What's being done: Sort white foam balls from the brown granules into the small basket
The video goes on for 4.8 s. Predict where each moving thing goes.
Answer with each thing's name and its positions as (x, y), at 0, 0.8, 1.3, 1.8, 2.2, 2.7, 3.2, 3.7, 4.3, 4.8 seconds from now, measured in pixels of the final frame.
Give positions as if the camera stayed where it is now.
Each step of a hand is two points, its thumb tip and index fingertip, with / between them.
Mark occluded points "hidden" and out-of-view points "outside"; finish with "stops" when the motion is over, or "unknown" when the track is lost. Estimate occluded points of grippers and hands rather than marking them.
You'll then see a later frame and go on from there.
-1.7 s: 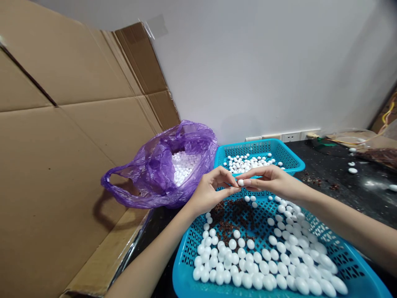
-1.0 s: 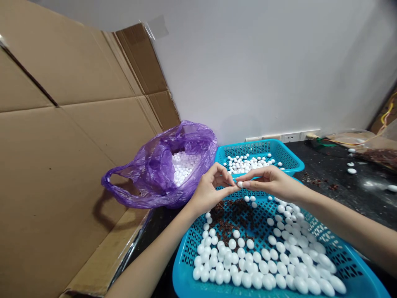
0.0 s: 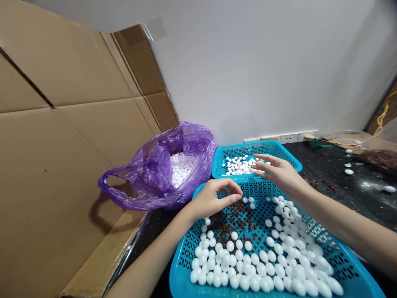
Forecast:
white foam ball: hidden hidden hidden hidden hidden hidden hidden hidden (255, 235) (249, 204)
left hand: (242, 196)/(242, 197) (228, 283)/(256, 260) unknown
right hand: (254, 161)/(252, 156) (253, 214)/(246, 216) (255, 213)/(246, 214) (259, 214)/(255, 219) (265, 222)/(261, 221) (267, 224)/(262, 224) (257, 219)/(257, 222) (260, 241)/(258, 243) (262, 244)/(256, 236) (252, 209)/(248, 204)

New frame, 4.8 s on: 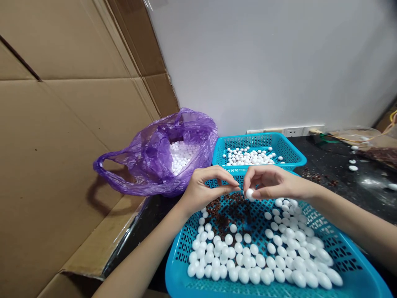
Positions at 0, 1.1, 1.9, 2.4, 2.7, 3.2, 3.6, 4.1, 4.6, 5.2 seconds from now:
white foam ball: (250, 194) (272, 261) (244, 201) (242, 183) (242, 185) (242, 189) (242, 191) (242, 191) (241, 194) (240, 185)
left hand: (238, 191)/(236, 188) (242, 195)/(239, 193) (240, 199)/(236, 195) (241, 198)/(237, 194) (241, 201)/(237, 196) (242, 202)/(238, 197) (242, 201)/(236, 197) (242, 203)/(235, 196) (243, 203)/(234, 192) (242, 201)/(235, 185)
right hand: (253, 199)/(249, 193) (280, 279)/(262, 263) (246, 203)/(244, 202) (247, 184)/(241, 181) (248, 188)/(241, 183) (247, 193)/(240, 189) (246, 195)/(240, 191) (247, 196)/(240, 191) (246, 199)/(240, 194) (244, 186)/(239, 184)

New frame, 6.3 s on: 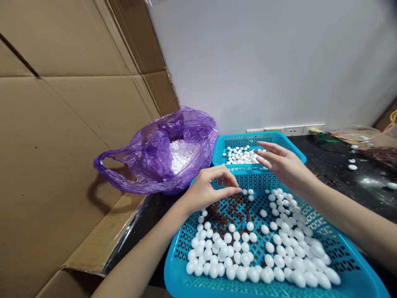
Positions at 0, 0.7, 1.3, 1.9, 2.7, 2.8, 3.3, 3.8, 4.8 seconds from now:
white foam ball: (253, 238) (253, 238) (252, 236) (242, 189) (237, 178) (237, 178) (238, 179) stops
left hand: (241, 191)/(236, 189) (237, 218)/(234, 214) (232, 213)/(234, 216) (237, 184)/(236, 187) (233, 179)/(235, 181) (233, 179)/(234, 181) (234, 179)/(236, 181) (234, 179)/(236, 182) (236, 181)/(232, 179)
right hand: (259, 150)/(259, 144) (251, 209)/(247, 213) (256, 238)/(251, 237) (246, 194)/(245, 189) (244, 183)/(240, 178) (244, 183)/(240, 178) (244, 185)/(240, 179) stops

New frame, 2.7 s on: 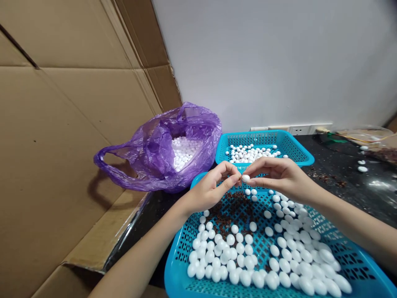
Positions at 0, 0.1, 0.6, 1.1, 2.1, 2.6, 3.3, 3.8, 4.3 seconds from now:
white foam ball: (253, 226) (253, 226) (253, 226) (253, 226) (253, 226) (253, 226) (253, 226) (253, 226) (261, 236)
left hand: (239, 178)/(240, 180) (238, 178)/(240, 180) (239, 178)/(241, 181) (239, 179)/(241, 182) (242, 181)/(237, 178) (241, 179)/(239, 176) (244, 190)/(246, 189) (233, 224)/(236, 223) (235, 220)/(236, 220)
right hand: (251, 183)/(246, 178) (251, 183)/(246, 178) (250, 185)/(247, 179) (250, 185)/(247, 180) (251, 187)/(247, 181) (250, 181)/(246, 177) (261, 156)/(260, 138) (255, 220)/(246, 222) (259, 236)/(256, 233)

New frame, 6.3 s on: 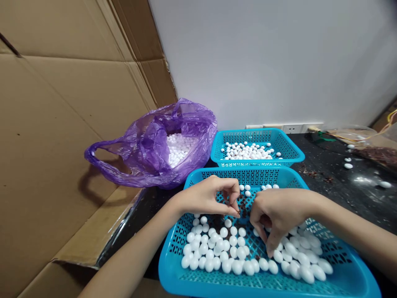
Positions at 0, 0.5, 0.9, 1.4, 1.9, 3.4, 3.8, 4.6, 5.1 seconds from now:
white foam ball: hidden (249, 211) (243, 187) (243, 184) (241, 187) (239, 193) (238, 195) (240, 183) (241, 185)
small brown granule: (239, 214) (239, 209) (239, 196) (239, 191) (238, 192) (236, 195) (235, 196) hidden hidden
left hand: (240, 217)/(231, 205) (239, 213)/(226, 202) (239, 201)/(220, 193) (239, 197)/(219, 191) (239, 198)/(218, 191) (238, 199)/(216, 184) (239, 201)/(216, 185) (241, 197)/(239, 180) (236, 191)/(245, 184)
right hand: (274, 261)/(267, 245) (255, 218)/(252, 210) (250, 193)/(249, 183) (249, 191)/(249, 181) (249, 192)/(242, 185) (245, 196)/(240, 194) (245, 197)/(239, 196) (246, 185)/(243, 168) (246, 188)/(245, 175)

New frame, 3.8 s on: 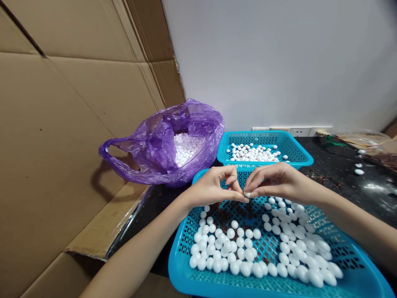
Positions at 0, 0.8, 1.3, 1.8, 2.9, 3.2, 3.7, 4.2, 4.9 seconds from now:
white foam ball: (247, 195) (250, 183) (251, 185) (250, 188) (249, 184) (251, 182) (255, 161) hidden hidden
left hand: (248, 200)/(225, 184) (250, 197)/(248, 180) (245, 191)/(255, 184) (248, 193)/(253, 189) (246, 191)/(253, 185) (246, 193)/(255, 180) (245, 185)/(251, 169) (243, 192)/(247, 191) (239, 211)/(242, 212)
right hand: (255, 197)/(249, 196) (256, 185)/(253, 169) (256, 188)/(254, 175) (256, 191)/(253, 180) (254, 188)/(249, 177) (255, 185)/(251, 174) (257, 163)/(254, 158) (264, 153)/(261, 149) (257, 206)/(255, 210)

